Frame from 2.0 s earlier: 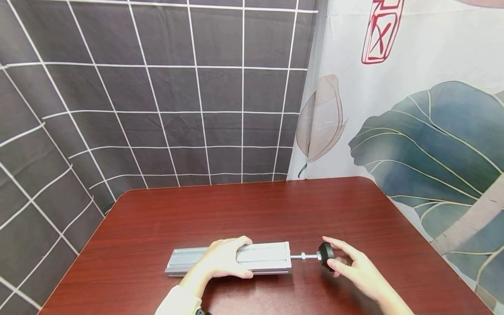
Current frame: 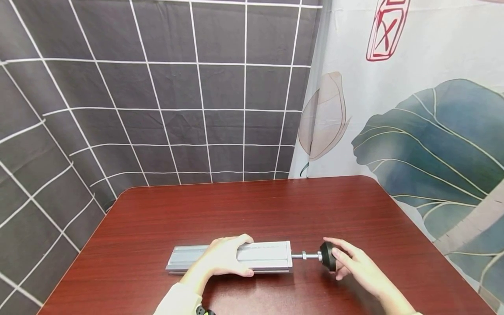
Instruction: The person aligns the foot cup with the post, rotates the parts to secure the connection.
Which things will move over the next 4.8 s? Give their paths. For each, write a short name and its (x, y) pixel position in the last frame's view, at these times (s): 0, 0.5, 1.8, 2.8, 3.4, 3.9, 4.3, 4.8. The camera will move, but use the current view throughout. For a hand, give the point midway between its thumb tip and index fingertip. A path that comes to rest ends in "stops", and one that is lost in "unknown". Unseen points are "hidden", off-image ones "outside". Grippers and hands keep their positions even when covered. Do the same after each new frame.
right hand: (332, 247) (337, 258) (336, 259) (331, 249) (338, 257) (335, 259) (332, 249) (329, 245)

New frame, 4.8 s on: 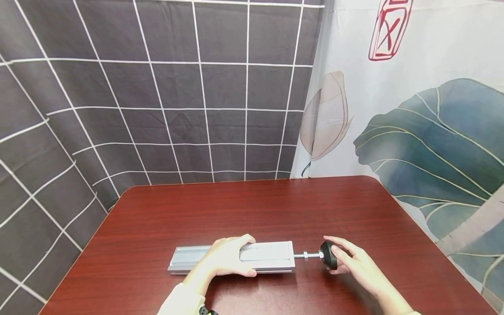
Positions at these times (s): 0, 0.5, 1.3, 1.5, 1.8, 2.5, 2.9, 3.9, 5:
black foot cup with threaded stem: (324, 255) (326, 255) (325, 255) (325, 254) (325, 251) (325, 251) (324, 250) (321, 244) (323, 253)
right hand: (331, 245) (335, 246) (333, 255) (332, 250) (331, 243) (330, 242) (330, 241) (331, 250) (334, 243)

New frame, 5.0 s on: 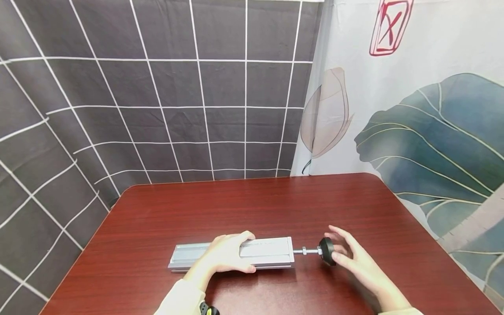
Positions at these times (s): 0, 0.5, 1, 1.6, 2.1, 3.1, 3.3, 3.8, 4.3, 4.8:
right hand: (334, 242) (332, 252) (329, 244) (335, 254) (331, 251) (334, 254) (334, 258) (332, 246) (333, 248) (331, 256)

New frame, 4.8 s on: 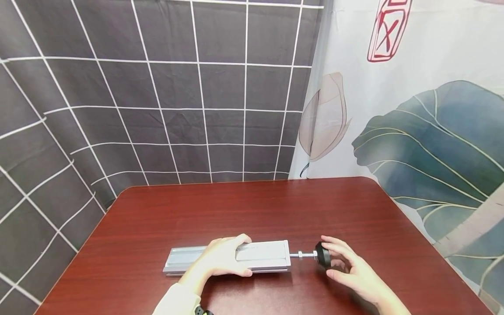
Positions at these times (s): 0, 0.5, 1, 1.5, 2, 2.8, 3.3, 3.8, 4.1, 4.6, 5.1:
right hand: (329, 259) (327, 249) (331, 253) (330, 254) (328, 247) (328, 241) (331, 246) (329, 251) (328, 247) (331, 252) (326, 250)

